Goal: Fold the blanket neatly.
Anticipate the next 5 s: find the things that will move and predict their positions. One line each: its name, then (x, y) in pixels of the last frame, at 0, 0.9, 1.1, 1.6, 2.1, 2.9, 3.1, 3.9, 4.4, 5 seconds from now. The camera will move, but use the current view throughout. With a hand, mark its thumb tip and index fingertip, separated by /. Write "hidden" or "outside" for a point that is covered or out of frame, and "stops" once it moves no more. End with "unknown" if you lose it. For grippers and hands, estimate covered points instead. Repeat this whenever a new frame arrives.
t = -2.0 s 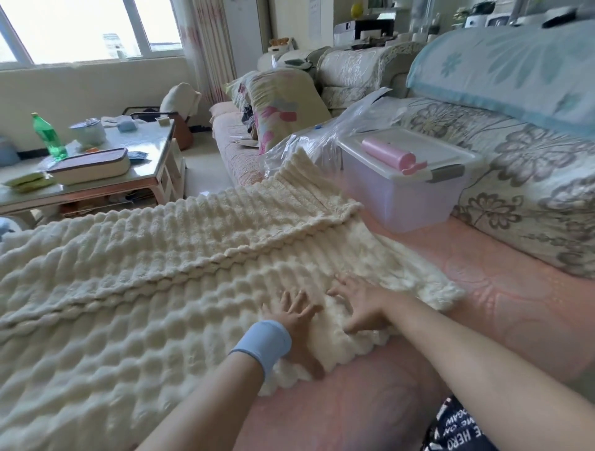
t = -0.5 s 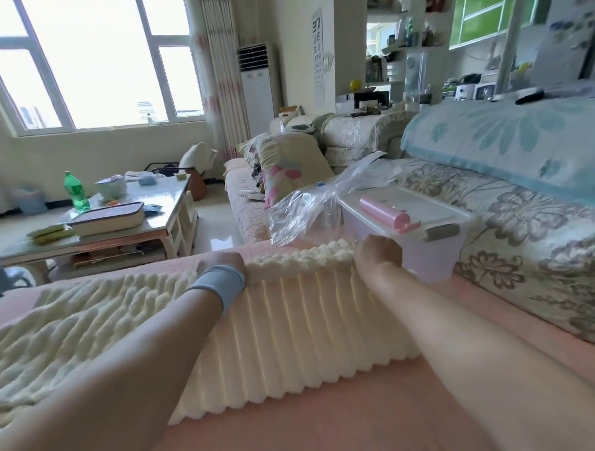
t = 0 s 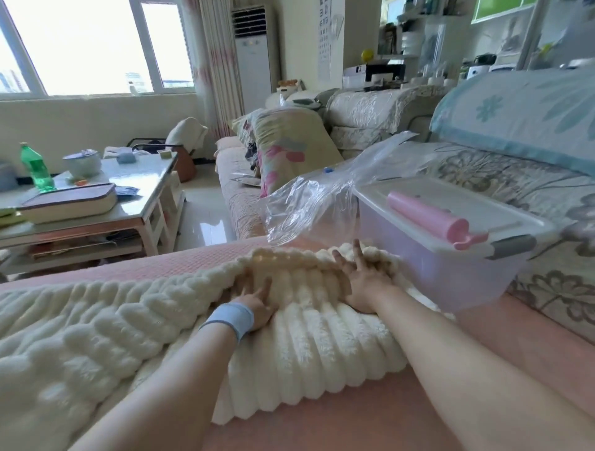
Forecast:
cream ribbed fleece blanket: (200, 312) (164, 353) (171, 377) (167, 428) (117, 425) (45, 420) (47, 393) (45, 391) outside outside
left hand: (276, 304)/(267, 270) (263, 407)/(280, 360) (284, 432)/(298, 411) (129, 435)/(155, 423) outside outside outside outside outside outside
right hand: (342, 296)/(336, 250) (357, 376)/(319, 350) (392, 412)/(358, 398) (232, 421)/(202, 388) outside (19, 326)/(28, 320) (65, 272)/(72, 266) outside outside outside

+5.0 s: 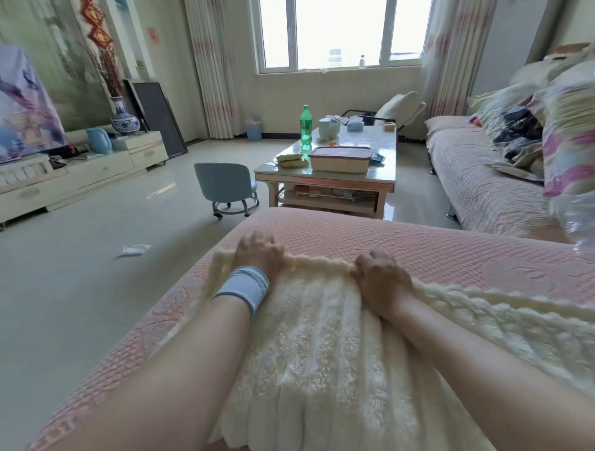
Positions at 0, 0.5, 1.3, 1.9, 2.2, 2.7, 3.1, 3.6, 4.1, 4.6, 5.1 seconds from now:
cream ribbed fleece blanket: (358, 349) (362, 337) (314, 335) (435, 364) (511, 387) (512, 372) (488, 349) (525, 393) outside outside outside
left hand: (275, 256)/(279, 252) (286, 247)/(292, 239) (261, 254)/(264, 246) (432, 280)/(435, 259) (518, 307)/(512, 292) (531, 310)/(504, 282) outside outside outside outside outside
right hand: (353, 265)/(356, 265) (359, 256)/(372, 257) (300, 269)/(315, 265) (526, 309)/(500, 283) outside outside outside outside outside outside outside

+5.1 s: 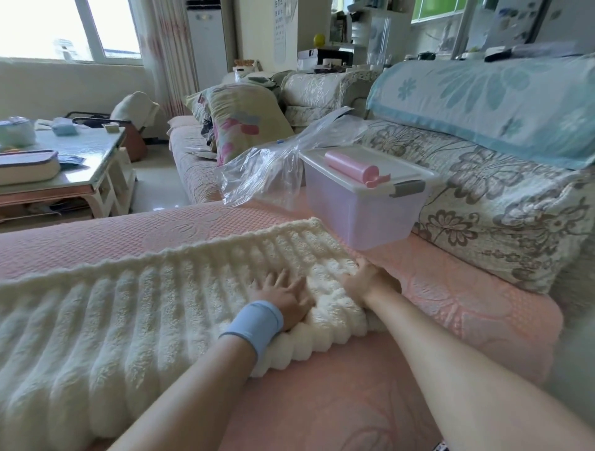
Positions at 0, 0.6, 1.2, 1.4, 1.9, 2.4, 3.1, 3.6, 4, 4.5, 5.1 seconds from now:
cream ribbed fleece blanket: (186, 312) (39, 363) outside outside outside (10, 367) outside outside outside outside outside
left hand: (313, 296)/(305, 273) (193, 228)/(201, 211) (190, 316)/(181, 274) (107, 304)/(121, 260) (154, 313)/(139, 281) (152, 266)/(148, 246) (128, 324)/(111, 333) (62, 370)/(87, 356) (133, 351)/(134, 320) (149, 346)/(147, 322) outside
right hand: (344, 272)/(358, 258) (209, 272)/(223, 231) (196, 304)/(205, 293) (155, 298)/(144, 292) (162, 293)/(158, 254) (163, 263)/(170, 237) (149, 285)/(153, 268) (133, 318)/(149, 296) (159, 332)/(171, 305) (178, 325)/(235, 277) outside

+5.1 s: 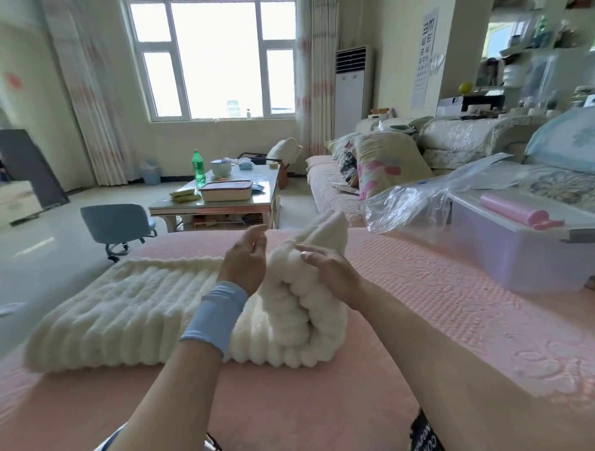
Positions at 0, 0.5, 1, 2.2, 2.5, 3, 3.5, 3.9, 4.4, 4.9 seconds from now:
cream ribbed fleece blanket: (205, 302) (198, 303) (188, 307) (286, 307) (292, 303) (284, 302) (276, 311) (278, 309) (288, 303) (289, 308)
left hand: (259, 236)/(266, 226) (237, 282)/(230, 263) (235, 291)/(228, 274) (355, 287)/(343, 271) (342, 280)/(335, 255) (335, 253)/(329, 235) (332, 261)/(320, 252) (324, 270)/(309, 260) (346, 301)/(332, 276) (344, 307)/(328, 294)
right hand: (300, 256)/(293, 250) (267, 280)/(276, 259) (242, 292)/(251, 271) (400, 328)/(363, 299) (368, 284)/(378, 291) (341, 269)/(341, 274) (341, 262)/(342, 250) (343, 268)/(342, 252) (352, 289)/(356, 269) (374, 295)/(390, 296)

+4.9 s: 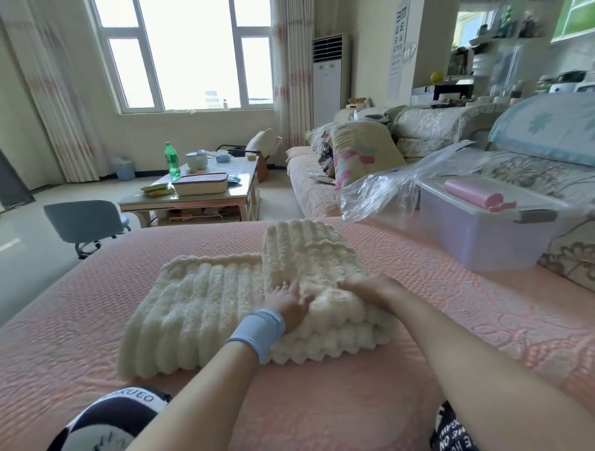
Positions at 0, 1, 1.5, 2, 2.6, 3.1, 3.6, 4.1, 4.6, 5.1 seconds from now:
cream ribbed fleece blanket: (256, 298) (189, 294) (197, 298) (202, 304) (181, 294) (183, 290) (200, 283) (224, 271) (286, 253) (293, 275)
left hand: (309, 293)/(296, 281) (126, 296)/(121, 278) (183, 267)/(179, 242) (178, 266)/(177, 249) (144, 302)/(144, 281) (129, 341)/(129, 306) (145, 317)/(136, 281) (208, 245)/(177, 245) (297, 270)/(305, 227) (322, 282)/(309, 273)
right hand: (338, 280)/(355, 281) (180, 284)/(198, 255) (202, 256)/(202, 256) (196, 275)/(202, 254) (157, 320)/(158, 297) (149, 373)/(145, 310) (194, 342)/(185, 292) (215, 297)/(225, 265) (297, 290)/(310, 209) (327, 300)/(309, 266)

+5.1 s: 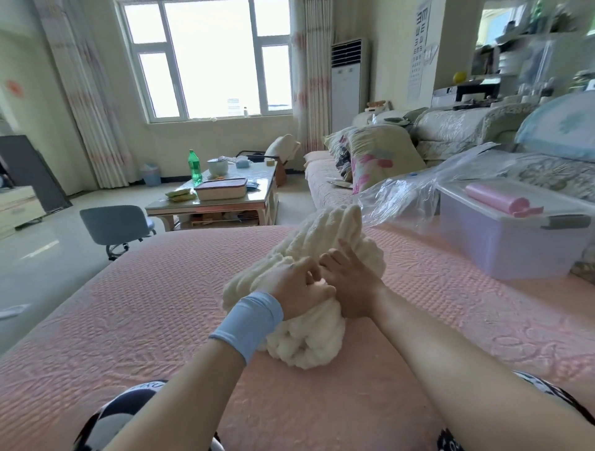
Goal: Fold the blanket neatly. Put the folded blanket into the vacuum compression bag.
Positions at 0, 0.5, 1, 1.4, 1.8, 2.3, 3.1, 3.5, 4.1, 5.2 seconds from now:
cream ribbed fleece blanket: (307, 279) (314, 260) (309, 275) (309, 272) (370, 251) (402, 289) (397, 305) (406, 307) stops
clear plastic vacuum bag: (418, 188) (418, 188) (418, 188) (418, 188) (418, 188) (418, 188) (418, 188) (418, 188) (408, 198) (258, 231)
left hand: (334, 287)/(321, 278) (265, 271)/(284, 244) (288, 276)/(281, 251) (275, 290)/(292, 243) (342, 257)/(362, 230) (383, 248)/(386, 236) (373, 244)/(358, 237) (377, 210)/(363, 218) (387, 220)/(387, 208) (254, 245)/(267, 236)
right hand: (340, 305)/(323, 271) (305, 287)/(311, 267) (306, 301)/(316, 244) (340, 274)/(321, 245) (414, 253)/(396, 238) (420, 249)/(440, 266) (419, 253)/(428, 244) (412, 212)/(419, 217) (407, 215)/(432, 217) (269, 242)/(275, 223)

